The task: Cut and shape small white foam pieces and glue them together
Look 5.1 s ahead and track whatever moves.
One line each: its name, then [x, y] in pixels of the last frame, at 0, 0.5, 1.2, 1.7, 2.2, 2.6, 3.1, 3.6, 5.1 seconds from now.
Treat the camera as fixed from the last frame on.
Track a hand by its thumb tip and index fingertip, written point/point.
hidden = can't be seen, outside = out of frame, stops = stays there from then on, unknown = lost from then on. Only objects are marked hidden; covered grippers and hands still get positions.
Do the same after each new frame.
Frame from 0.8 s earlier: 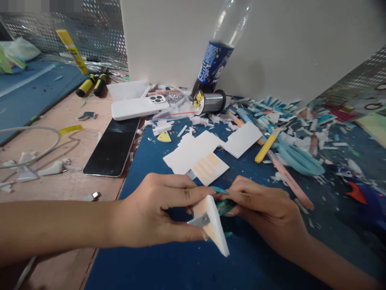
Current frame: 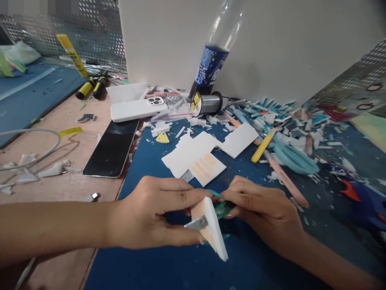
small white and peach foam piece: [209, 226] [207, 204] [205, 194] [198, 187] [193, 193] [202, 210] [211, 213] [209, 203] [198, 186]
green-handled craft knife: [222, 211] [226, 202] [232, 200] [261, 170] [228, 179] [224, 182] [220, 190] [221, 194] [234, 193]
left hand: [204, 234]/[214, 197] [207, 218]/[214, 186] [206, 213]/[210, 178] [195, 196]/[208, 169] [200, 211]/[207, 176] [203, 222]/[215, 184] [211, 233]/[209, 184] [213, 215]/[215, 190] [195, 195]/[207, 168]
right hand: [226, 206]/[213, 198] [230, 199]/[220, 201] [233, 198]/[228, 204] [261, 170]/[245, 188] [233, 182]/[218, 195] [216, 198]/[213, 200] [217, 199]/[215, 210] [215, 206]/[218, 218] [235, 191]/[229, 196]

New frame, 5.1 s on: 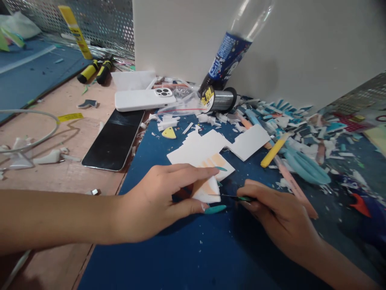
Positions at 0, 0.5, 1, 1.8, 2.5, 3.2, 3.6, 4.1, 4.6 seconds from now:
small white and peach foam piece: [207, 189] [207, 189] [208, 193] [212, 209] [213, 213] [211, 211] [212, 210] [212, 211] [211, 215]
green-handled craft knife: [243, 199] [244, 200] [244, 203] [241, 215] [240, 217] [237, 215] [238, 214] [239, 212] [236, 216]
left hand: [203, 198]/[219, 171] [201, 198]/[219, 173] [201, 197]/[219, 174] [197, 206]/[225, 193] [201, 211]/[229, 196] [200, 207]/[226, 195] [199, 202]/[224, 193] [200, 204]/[226, 194] [197, 208]/[226, 198]
right hand: [244, 197]/[237, 202] [244, 198]/[237, 203] [245, 198]/[236, 199] [253, 197]/[235, 200] [248, 200]/[233, 203] [247, 201]/[230, 206] stops

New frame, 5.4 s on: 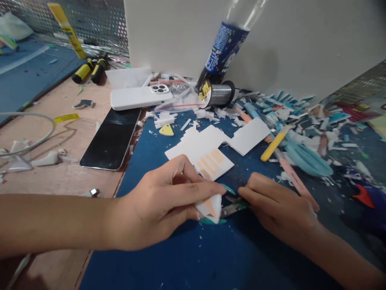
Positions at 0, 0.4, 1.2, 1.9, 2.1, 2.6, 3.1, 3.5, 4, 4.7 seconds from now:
small white and peach foam piece: [209, 206] [210, 211] [209, 202] [208, 205] [209, 210] [205, 188] [202, 180] [210, 188] [219, 198] [214, 218]
green-handled craft knife: [241, 205] [236, 211] [242, 202] [234, 205] [227, 212] [240, 193] [261, 172] [235, 185] [249, 180] [238, 185]
left hand: [197, 200]/[222, 189] [197, 203]/[226, 192] [192, 195]/[218, 185] [198, 196]/[218, 184] [200, 202]/[223, 192] [197, 187]/[216, 178] [189, 179]/[217, 171] [193, 189]/[221, 173] [208, 215]/[227, 174] [219, 237]/[213, 197]
right hand: [253, 191]/[239, 198] [246, 195]/[232, 199] [254, 190]/[239, 195] [247, 195]/[231, 196] [243, 197]/[227, 199] [248, 189]/[236, 189] [251, 186]/[243, 197] [224, 201]/[218, 208] [243, 199]/[233, 202] [235, 209]/[231, 211]

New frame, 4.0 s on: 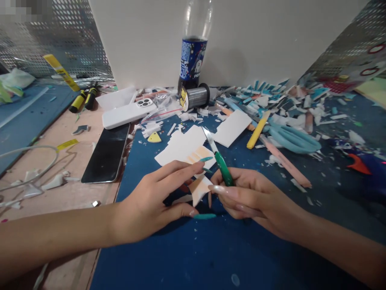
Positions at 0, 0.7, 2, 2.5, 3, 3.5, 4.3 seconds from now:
small white and peach foam piece: [200, 188] [198, 206] [186, 205] [184, 207] [188, 210] [185, 214] [190, 218]
green-handled craft knife: [223, 167] [214, 174] [217, 194] [218, 197] [217, 198] [221, 201] [219, 206]
left hand: [195, 206]/[204, 166] [201, 222]/[198, 189] [194, 222]/[189, 194] [193, 224]/[187, 195] [200, 223]/[190, 200] [192, 233]/[185, 205] [199, 236]/[193, 206]
right hand: [215, 184]/[215, 190] [211, 194]/[214, 199] [216, 195]/[230, 214] [216, 198]/[233, 218] [214, 200]/[226, 219] [220, 199]/[230, 216] [218, 200]/[228, 219]

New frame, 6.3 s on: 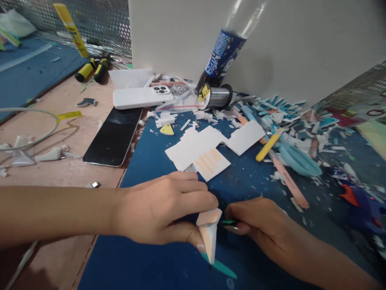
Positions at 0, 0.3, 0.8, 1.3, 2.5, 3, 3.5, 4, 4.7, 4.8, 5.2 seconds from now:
small white and peach foam piece: [209, 232] [209, 232] [208, 230] [210, 228] [205, 202] [204, 203] [206, 206] [205, 205] [206, 210] stops
green-handled craft knife: [228, 222] [226, 223] [224, 222] [225, 221] [230, 217] [229, 218] [227, 216] [226, 213] [222, 214] [223, 214] [225, 213]
left hand: [225, 268]/[212, 219] [226, 269]/[209, 217] [228, 267]/[209, 215] [228, 252]/[210, 211] [217, 221]/[200, 192] [217, 220]/[199, 198] [208, 207]/[197, 202] [203, 202]/[196, 203] [198, 200]/[200, 204] stops
right hand: [231, 215]/[241, 236] [229, 214]/[242, 237] [226, 215]/[237, 237] [228, 214]/[231, 232] [238, 206]/[219, 201] [236, 203]/[219, 199] [237, 205]/[216, 196] [236, 203]/[216, 196] [232, 204]/[212, 197] [233, 205]/[214, 198] [237, 203]/[217, 197]

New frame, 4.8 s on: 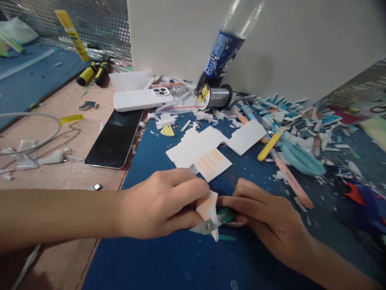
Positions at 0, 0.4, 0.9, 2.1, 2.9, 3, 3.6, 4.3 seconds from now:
small white and peach foam piece: [208, 212] [207, 211] [206, 210] [208, 213] [204, 194] [205, 195] [207, 199] [208, 207]
green-handled craft knife: [225, 215] [227, 214] [223, 211] [221, 211] [250, 176] [246, 185] [227, 200] [222, 205]
left hand: [201, 201]/[203, 205] [203, 201]/[201, 205] [204, 201]/[203, 204] [208, 212]/[201, 208] [201, 198]/[197, 193] [204, 200]/[196, 193] [216, 214]/[201, 197] [218, 223]/[203, 203]
right hand: [235, 206]/[215, 198] [238, 203]/[218, 198] [232, 204]/[215, 197] [228, 206]/[213, 199] [255, 178]/[235, 184] [251, 185]/[236, 196] [236, 200]/[225, 206] [231, 205]/[230, 222]

